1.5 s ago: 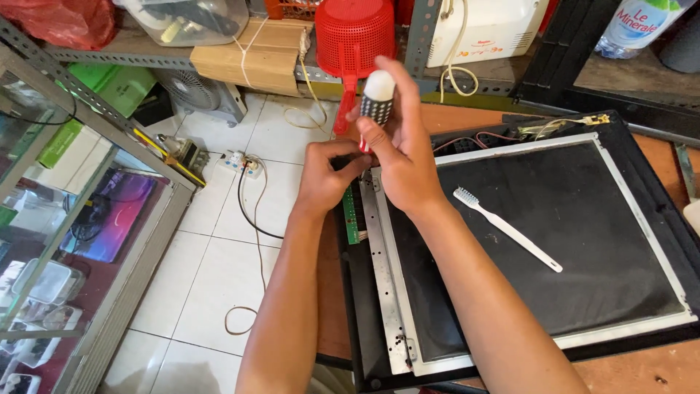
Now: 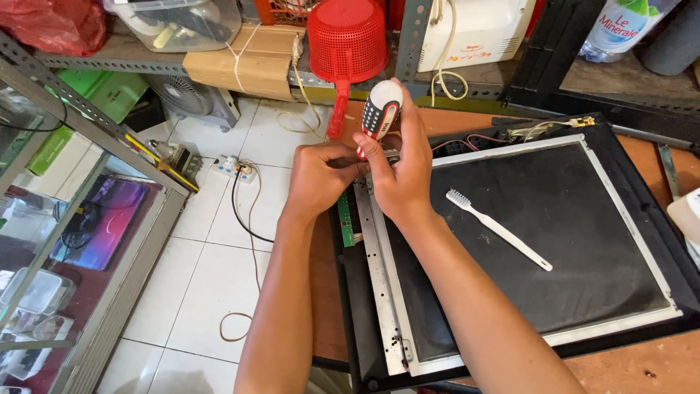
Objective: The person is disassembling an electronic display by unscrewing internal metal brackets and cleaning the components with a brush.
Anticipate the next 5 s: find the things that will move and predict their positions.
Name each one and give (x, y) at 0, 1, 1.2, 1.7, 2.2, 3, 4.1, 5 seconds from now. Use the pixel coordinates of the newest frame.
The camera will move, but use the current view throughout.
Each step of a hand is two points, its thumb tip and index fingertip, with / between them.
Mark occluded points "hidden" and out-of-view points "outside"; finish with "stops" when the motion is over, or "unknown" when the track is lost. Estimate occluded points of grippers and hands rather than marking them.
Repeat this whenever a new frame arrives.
stars-and-stripes screwdriver: (375, 124) (365, 118) (360, 120) (358, 119) (344, 126) (343, 115) (344, 121) (351, 115)
left hand: (370, 164)/(368, 156) (364, 152)/(365, 124) (368, 153)/(364, 130) (364, 148)/(364, 120) (366, 147)/(343, 133) (356, 142)/(350, 120) (362, 148)/(354, 140) (362, 147)/(351, 124)
right hand: (360, 134)/(399, 82) (356, 119)/(372, 71) (343, 119)/(363, 68) (361, 98)/(353, 72) (328, 103)/(332, 93) (320, 86)/(339, 87) (326, 101)/(334, 87) (353, 90)/(332, 65)

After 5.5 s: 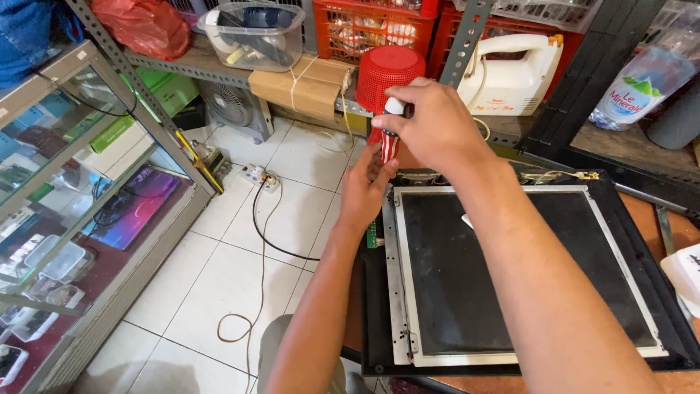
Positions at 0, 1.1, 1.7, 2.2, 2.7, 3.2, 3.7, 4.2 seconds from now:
stars-and-stripes screwdriver: (389, 138) (392, 139) (388, 164) (367, 152) (385, 136) (395, 138) stops
left hand: (395, 161)/(388, 145) (402, 166)/(386, 147) (399, 170)/(384, 165) (372, 177)/(381, 159) (389, 161)/(384, 140) (395, 160)/(391, 140) (397, 160)/(392, 145) (398, 160)/(393, 158)
right hand: (386, 118)/(389, 92) (393, 117)/(397, 106) (373, 151)/(388, 163) (354, 136)/(368, 151) (370, 111)/(381, 118) (389, 108)/(405, 113) (390, 105)/(409, 121) (387, 116)/(405, 116)

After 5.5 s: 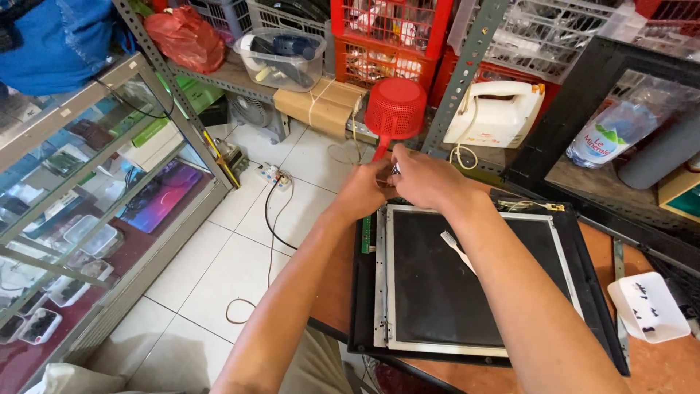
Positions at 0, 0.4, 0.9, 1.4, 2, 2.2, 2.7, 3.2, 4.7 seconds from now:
left hand: (402, 193)/(398, 175) (401, 186)/(396, 171) (396, 192)/(391, 175) (392, 186)/(388, 175) (385, 194)/(384, 190) (382, 196)/(382, 191) (384, 189)/(388, 173) (399, 200)/(388, 188) (380, 192)/(385, 178)
right hand: (393, 179)/(400, 164) (388, 162)/(410, 157) (386, 170)/(396, 165) (380, 154)/(393, 145) (377, 162)/(387, 152) (375, 158)/(387, 145) (381, 164)/(384, 143) (389, 166)/(407, 158) (381, 170)/(384, 150)

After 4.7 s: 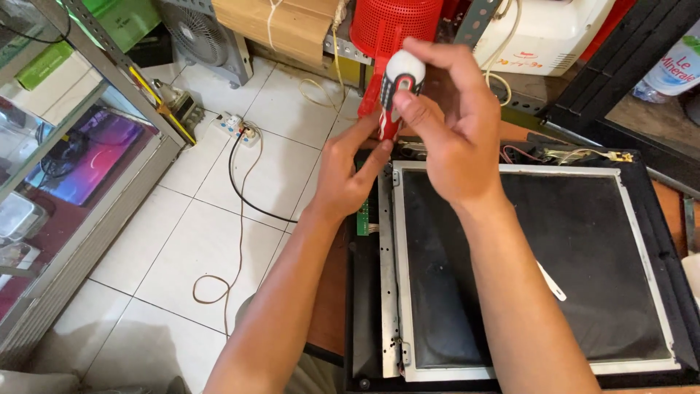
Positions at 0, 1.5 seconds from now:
right hand: (398, 94)/(405, 52) (425, 71)/(417, 38)

